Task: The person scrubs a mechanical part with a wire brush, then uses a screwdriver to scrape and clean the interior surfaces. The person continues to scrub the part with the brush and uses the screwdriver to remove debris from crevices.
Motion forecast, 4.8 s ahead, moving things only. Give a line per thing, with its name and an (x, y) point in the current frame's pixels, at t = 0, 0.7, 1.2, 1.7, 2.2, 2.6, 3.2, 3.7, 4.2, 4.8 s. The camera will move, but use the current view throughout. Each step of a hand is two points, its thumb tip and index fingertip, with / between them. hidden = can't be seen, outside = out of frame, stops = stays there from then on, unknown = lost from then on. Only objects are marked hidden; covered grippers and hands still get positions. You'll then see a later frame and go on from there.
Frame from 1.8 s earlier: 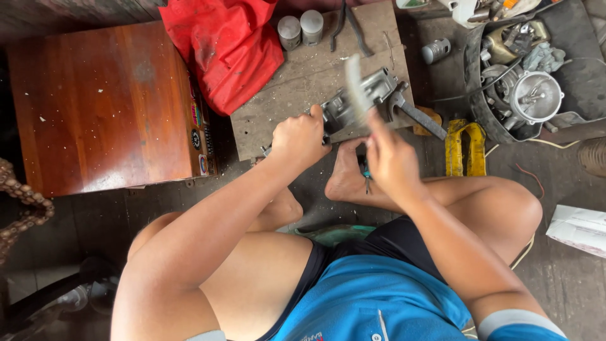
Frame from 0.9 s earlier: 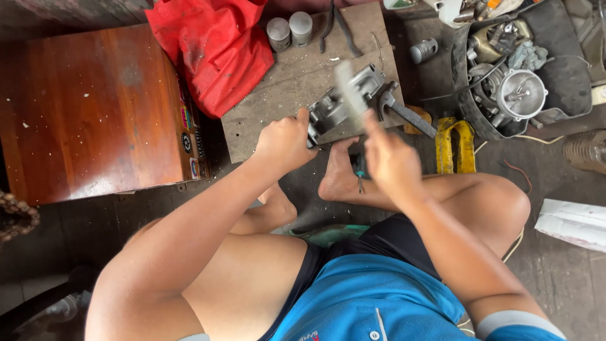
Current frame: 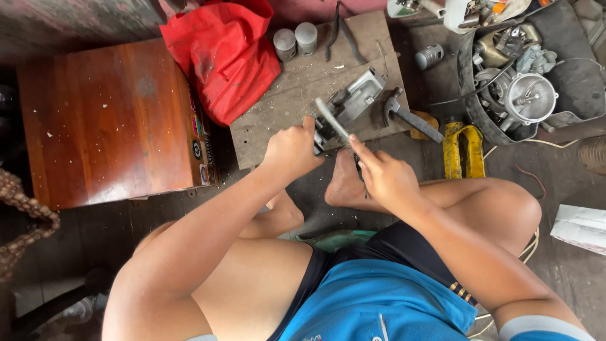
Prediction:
wire brush with red handle: (340, 128) (348, 94) (357, 101) (353, 106) (354, 114) (360, 96) (361, 122) (360, 112) (362, 92) (372, 111)
right hand: (363, 166)/(351, 139) (372, 130)/(357, 103) (383, 137)/(365, 108) (382, 143)/(363, 115) (382, 150)/(365, 124) (385, 136)/(370, 106) (383, 162)/(370, 133) (377, 152)/(370, 123) (373, 124)/(367, 95) (381, 148)/(377, 117)

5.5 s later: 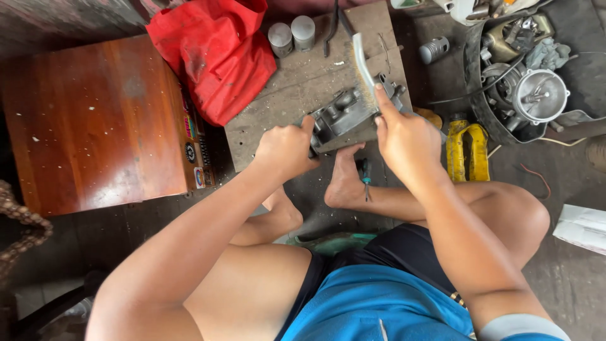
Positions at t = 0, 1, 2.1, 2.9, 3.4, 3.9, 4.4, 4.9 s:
metal engine crankcase half: (336, 116) (338, 103) (330, 115) (328, 116) (327, 115) (324, 125) (318, 118) (323, 97)
wire brush with red handle: (368, 81) (342, 120) (387, 97) (413, 91) (418, 99) (418, 118) (399, 123) (395, 129)
left hand: (319, 163)/(305, 129) (326, 147)/(303, 119) (306, 143)/(298, 114) (307, 144)/(294, 114) (307, 146)/(294, 114) (295, 151)/(291, 130) (288, 141)/(288, 144) (300, 133)/(300, 136)
right hand: (379, 123)/(374, 87) (364, 161)/(356, 132) (400, 135)/(396, 102) (417, 123)/(419, 96) (419, 132)/(421, 104) (421, 153)/(425, 134) (402, 153)/(406, 139) (397, 161)/(402, 145)

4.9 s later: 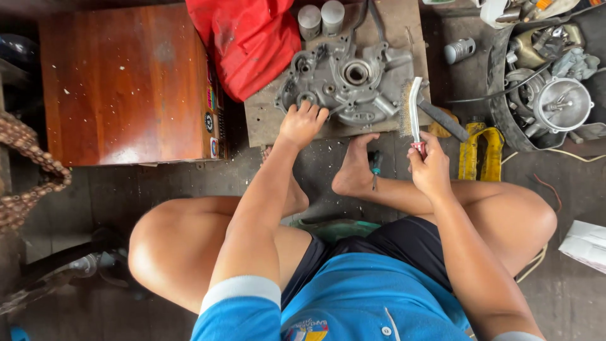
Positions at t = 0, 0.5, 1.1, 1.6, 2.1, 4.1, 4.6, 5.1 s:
wire brush with red handle: (414, 118) (383, 115) (331, 103) (308, 101) (309, 110) (417, 71) stops
small gray rag: hidden (307, 96) (286, 100) (287, 93) (285, 92) (300, 75) (300, 74) (411, 73)
left hand: (319, 114)/(319, 117) (327, 125)/(313, 107) (286, 105)/(280, 101) (284, 94)/(287, 95) (285, 96)/(284, 91) (296, 79)/(294, 75) (300, 76)/(289, 69) (424, 80)/(430, 67)
right hand: (412, 151)/(419, 136) (397, 149)/(397, 125) (358, 145)/(353, 117) (328, 144)/(323, 116) (331, 145)/(323, 121) unknown

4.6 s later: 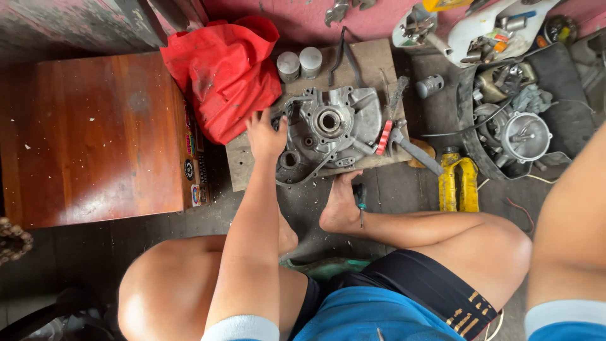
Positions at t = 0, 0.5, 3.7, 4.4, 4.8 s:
long screwdriver with dark handle: hidden (536, 155) (587, 38) (353, 200) (320, 181)
small gray rag: (282, 116) (396, 133) hidden (327, 160) (252, 142)
left hand: (282, 118)/(270, 112) (410, 142)/(413, 126) (281, 131)/(272, 134) (330, 159)/(320, 150) (264, 144)/(253, 136)

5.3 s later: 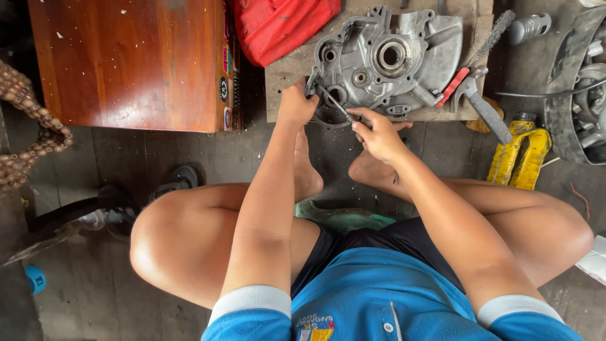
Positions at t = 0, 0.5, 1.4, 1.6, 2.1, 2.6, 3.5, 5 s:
long screwdriver with dark handle: (345, 112) (338, 110) (338, 113) (338, 115) (342, 115) (372, 97) (363, 59) (419, 133)
small gray rag: (312, 84) (311, 83) (306, 81) (305, 83) (298, 65) (295, 51) (340, 34) (335, 7)
left hand: (314, 94)/(304, 75) (313, 91)/(303, 75) (313, 80)/(301, 74) (310, 80)/(303, 76) (309, 56)/(308, 53) (301, 50)/(305, 46) (342, 47)/(335, 25) outside
right hand: (357, 124)/(348, 111) (349, 124)/(343, 110) (347, 127)/(341, 112) (347, 131)/(341, 115) (349, 132)/(343, 113) (370, 114)/(373, 92) (373, 87)/(372, 64) (423, 157)/(429, 137)

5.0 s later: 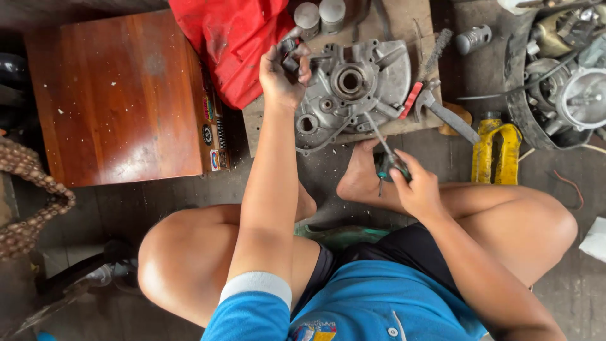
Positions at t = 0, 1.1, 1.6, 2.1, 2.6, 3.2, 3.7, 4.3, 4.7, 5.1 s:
long screwdriver with dark handle: (386, 148) (413, 149) (429, 143) (434, 140) (560, 78) hidden hidden hidden hidden hidden
small gray rag: (289, 55) (346, 71) hidden hidden hidden hidden hidden hidden hidden hidden
left hand: (274, 49)/(297, 33) (362, 87)/(361, 73) unknown
right hand: (393, 169)/(397, 149) (417, 171)/(418, 154) (431, 167)/(432, 150) (436, 159)/(437, 146) (554, 77)/(569, 65) unknown

